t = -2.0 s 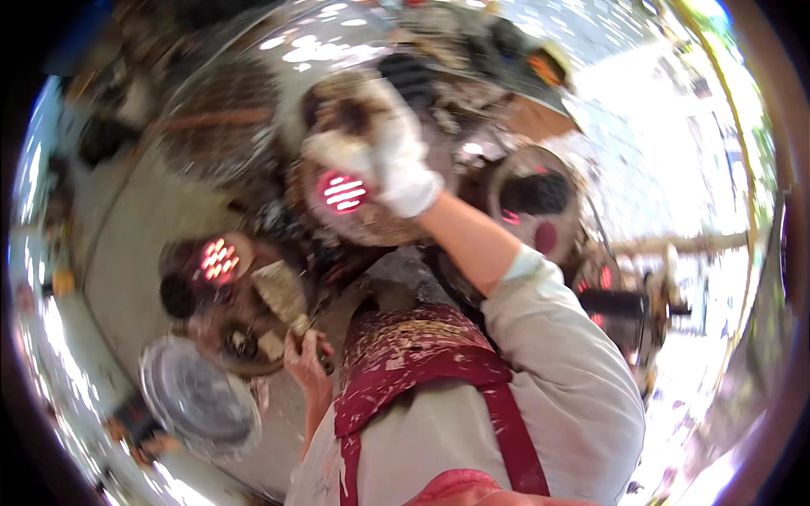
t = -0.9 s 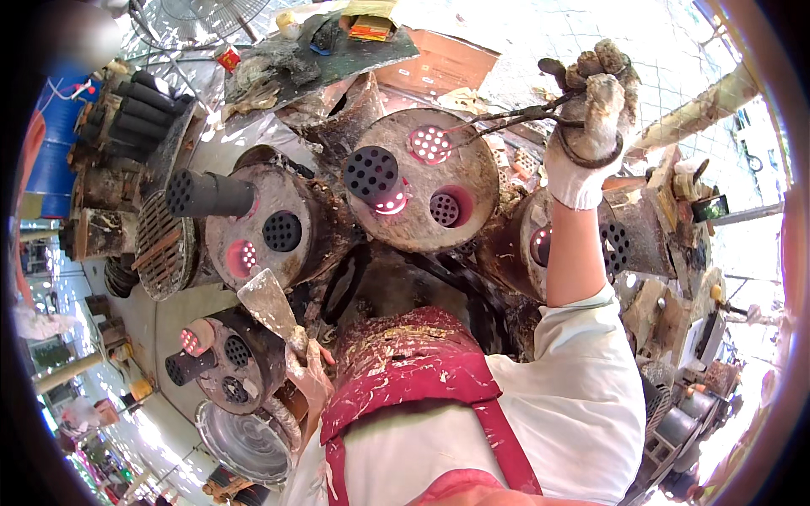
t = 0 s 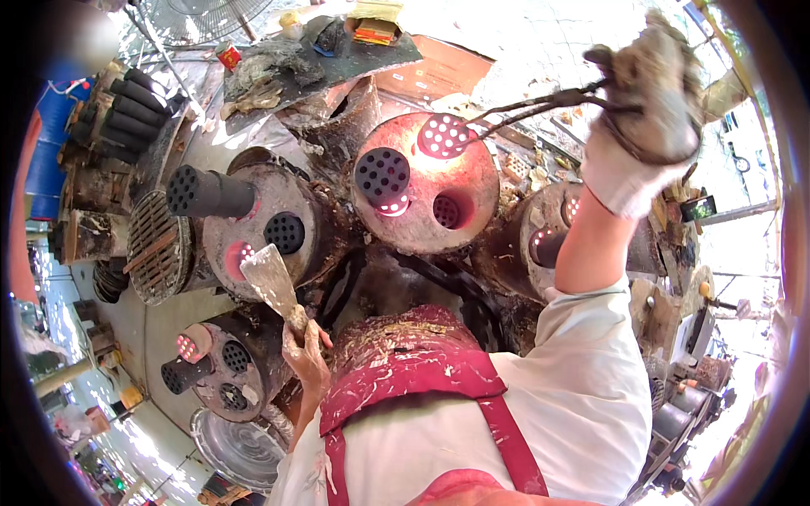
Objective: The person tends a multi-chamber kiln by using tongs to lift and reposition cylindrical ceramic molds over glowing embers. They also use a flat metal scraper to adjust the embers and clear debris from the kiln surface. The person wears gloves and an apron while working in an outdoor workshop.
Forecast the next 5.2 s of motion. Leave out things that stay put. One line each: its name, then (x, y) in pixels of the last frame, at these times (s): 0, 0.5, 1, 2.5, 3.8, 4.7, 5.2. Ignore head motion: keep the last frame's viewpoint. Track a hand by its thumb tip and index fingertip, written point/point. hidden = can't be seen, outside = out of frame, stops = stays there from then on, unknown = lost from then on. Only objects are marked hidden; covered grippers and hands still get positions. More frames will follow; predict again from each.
long metal tongs: (563, 100) (570, 202) (522, 195) (477, 106) (687, 219) (623, 178) (479, 118)
flat metal scraper: (275, 287) (286, 279) (288, 292) (287, 282) (321, 260) (298, 236) (278, 240)
glowing honeycomb briquette: (443, 137) (457, 207) (448, 209) stops
glowing pale honeycomb briquette: hidden (433, 148) (433, 148) (427, 146) (582, 189) (567, 188) (567, 188)
left hand: (310, 322)/(309, 316) (319, 317)/(315, 308) (321, 328)/(317, 321) (321, 314)/(318, 309) (353, 302)/(352, 297) (324, 276)/(321, 265) (302, 278)/(300, 271)
right hand: (656, 50)/(641, 38) (632, 188)/(651, 144) (522, 186)/(540, 154) (498, 70)/(508, 57) (754, 228)/(752, 226) (745, 223)/(728, 177) (499, 100)/(518, 75)

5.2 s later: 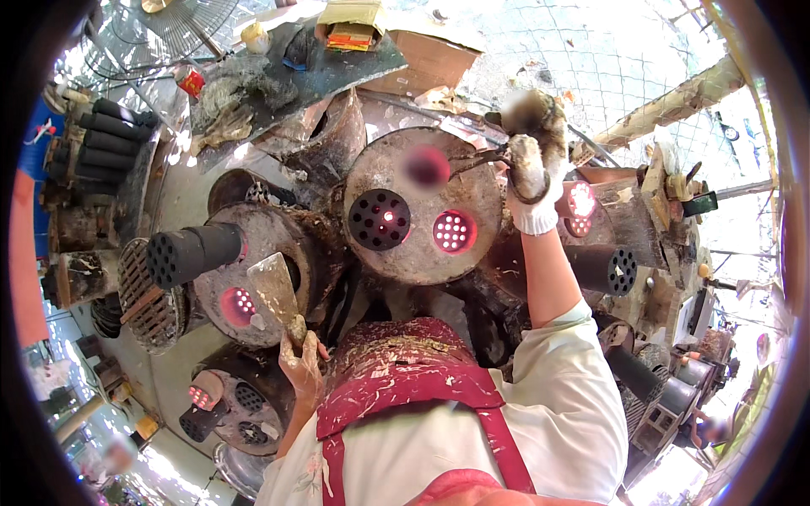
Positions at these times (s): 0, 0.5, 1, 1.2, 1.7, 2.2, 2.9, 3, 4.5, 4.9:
long metal tongs: (496, 157) (526, 173) (621, 277) (655, 329) (473, 261) (180, 437) (137, 391) (135, 390) (419, 188) (607, 282)
flat metal scraper: (277, 295) (280, 298) (320, 271) (331, 250) (361, 243) (256, 330) (240, 384) (240, 384) (296, 318) (310, 301)
black honeycomb briquette: (380, 219) (380, 219) (380, 219) (380, 219) (382, 222) (254, 300) (238, 305) stops
black honeycomb briquette: (385, 224) (385, 224) (385, 224) (385, 224) (385, 224) (385, 224) hidden hidden (372, 231) (427, 246)
left hand: (310, 332)/(306, 324) (316, 335)/(310, 324) (350, 303)/(345, 293) (355, 286)/(351, 273) (376, 285)/(373, 273) (286, 355)/(278, 341) (265, 396)/(263, 389) (265, 397)/(263, 390) (325, 350)/(320, 339) (335, 336)/(330, 324)
right hand: (522, 138)/(540, 100) (575, 180)/(593, 116) unknown

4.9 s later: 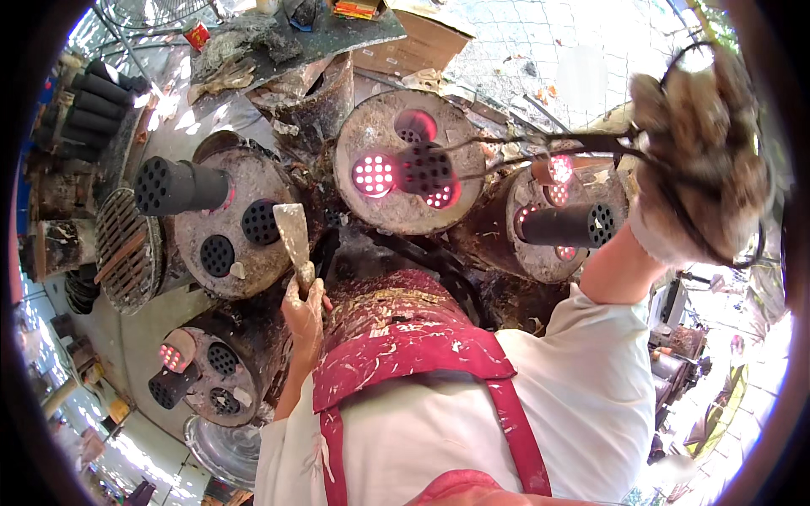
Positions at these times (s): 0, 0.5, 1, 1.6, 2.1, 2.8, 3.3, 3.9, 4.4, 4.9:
long metal tongs: (595, 144) (570, 189) (541, 174) (499, 144) (417, 111) (603, 174) (616, 223) (416, 146) (433, 136) (335, 163)
flat metal scraper: (295, 242) (313, 235) (315, 240) (305, 237) (291, 247) (315, 233) (316, 229) (292, 243) (293, 241) (273, 250)
black honeycomb briquette: (424, 168) (445, 185) (442, 187) (431, 189) stops
dark-topped glowing honeycomb briquette: (373, 175) (373, 175) (373, 175) (373, 175) (373, 175) (456, 176) stops
white-hot honeycomb briquette: hidden hidden hidden hidden hidden (370, 177) (370, 177) (370, 177) (369, 172) (283, 171)
left hand: (319, 279)/(313, 268) (333, 276)/(329, 266) (335, 280)/(330, 271) (326, 276)/(321, 265) (313, 284)/(307, 272) (333, 272)/(327, 260) (334, 267)/(332, 259) (311, 277)/(309, 271) (310, 277)/(307, 267) (296, 287)/(294, 276)
right hand: (743, 168)/(710, 64) (593, 209)/(654, 185) (590, 155)/(603, 125) (627, 166)/(597, 87) (430, 92)/(437, 51) (733, 190)/(711, 122) (725, 324)/(736, 248) (455, 174)/(476, 88) (486, 115)/(508, 76) (602, 247)/outside

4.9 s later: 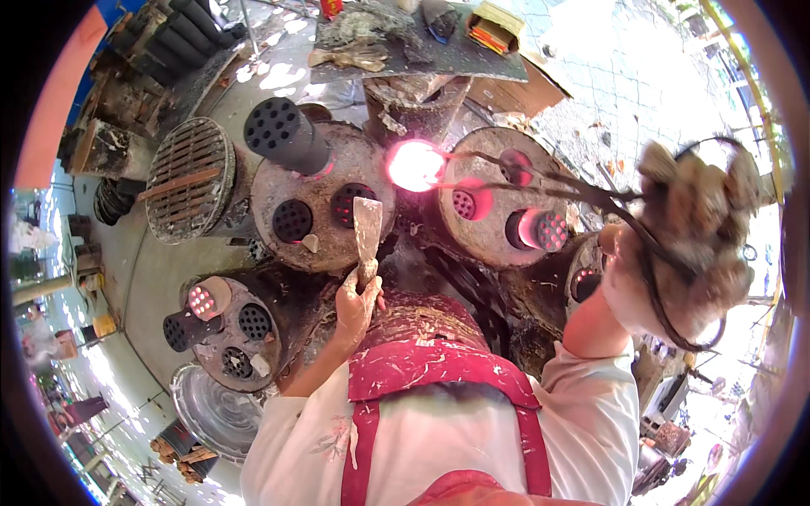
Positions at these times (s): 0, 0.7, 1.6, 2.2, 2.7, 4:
long metal tongs: (589, 196) (592, 227) (514, 197) (596, 119) (583, 88) (591, 161)
flat metal scraper: (367, 235) (322, 267) (330, 324) (312, 308) (301, 304) (365, 252)
white-hot honeycomb briquette: (415, 166) (346, 151) stops
ashy spent honeycomb briquette: (466, 202) (466, 202) (466, 202) (295, 115) hidden hidden
left hand: (379, 278)/(378, 267) (336, 305)/(332, 292) (350, 357)/(343, 348) (329, 344)/(323, 333) (318, 338)/(311, 327) (379, 293)/(372, 281)
right hand: (716, 283)/(726, 175) (688, 277)/(704, 193) (543, 186)/(542, 167) unknown

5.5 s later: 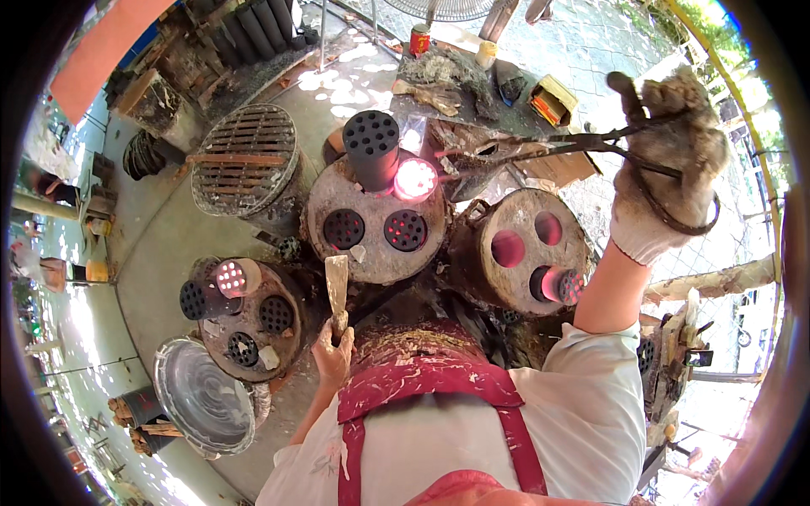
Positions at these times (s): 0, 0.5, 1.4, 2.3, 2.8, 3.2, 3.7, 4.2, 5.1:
long metal tongs: (576, 143) (533, 133) (634, 238) (593, 248) (596, 267) (675, 374) (682, 335) (660, 301) (643, 272)
flat metal scraper: (337, 291) (327, 294) (368, 261) (360, 277) (365, 277) (422, 268) (429, 289) (432, 268) (429, 252)
dark-topped glowing honeycomb briquette: (563, 286) (563, 286) (563, 286) (563, 286) (563, 286) (563, 286) (567, 285) (546, 257) (506, 250)
white-hot honeycomb briquette: (415, 178) (415, 178) (499, 159) (514, 248) (504, 252) (504, 252) (504, 252) (504, 252) hidden
left hand: (349, 329)/(345, 317) (340, 331)/(335, 317) (369, 304)/(367, 290) (366, 319)/(364, 307) (366, 319)/(364, 307) (412, 309)/(414, 296) (431, 333)/(429, 323) (426, 309)/(425, 294) (422, 292)/(422, 279)
right hand: (714, 164)/(682, 81) (642, 103)/(604, 55) (703, 286)/(697, 271) (625, 229)/(640, 216) (599, 258)/(631, 242) (719, 436)/(741, 389) (725, 359)/(731, 332) (720, 331)/(725, 301) (671, 277)/(685, 259)

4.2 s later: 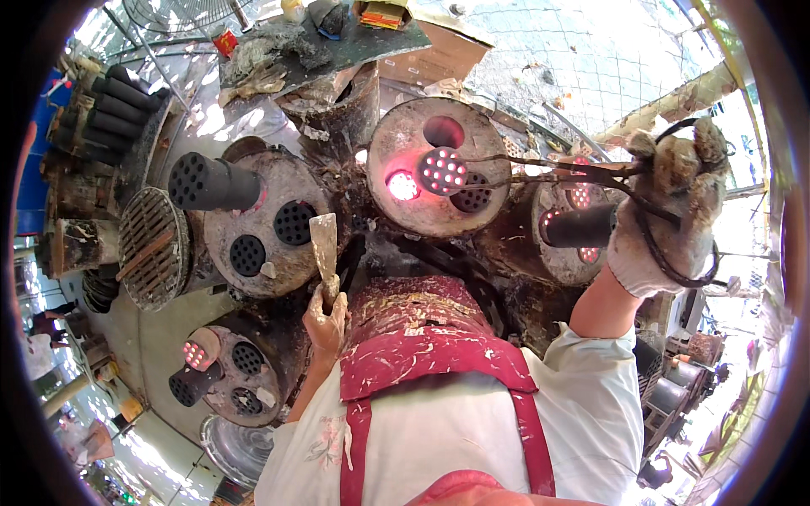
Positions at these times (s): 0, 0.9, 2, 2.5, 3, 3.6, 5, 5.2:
long metal tongs: (589, 175) (535, 149) (688, 192) (648, 155) (571, 94) (494, 102) (689, 296) (676, 285)
flat metal scraper: (325, 252) (315, 237) (375, 253) (377, 237) (338, 234) (330, 236) (460, 214) (461, 225)
glowing pale honeycomb briquette: (576, 171) hidden (568, 168) (527, 134) (451, 127) (461, 138) hidden hidden
dark-topped glowing honeycomb briquette: (442, 171) (406, 180) stops
left hand: (341, 294)/(335, 279) (329, 279)/(325, 266) (396, 295)/(392, 285) (390, 279)/(383, 266) (355, 270)/(348, 259) (348, 274)/(339, 267) (459, 265)/(454, 247) (462, 274)/(456, 259)
right hand: (707, 196)/(698, 140) (588, 136)/(601, 100) (743, 193)/(741, 182) (746, 184)/(746, 161) (676, 96)/(655, 60) (522, 58)/(527, 46) (722, 310)/(727, 300) (711, 296)/(715, 287)

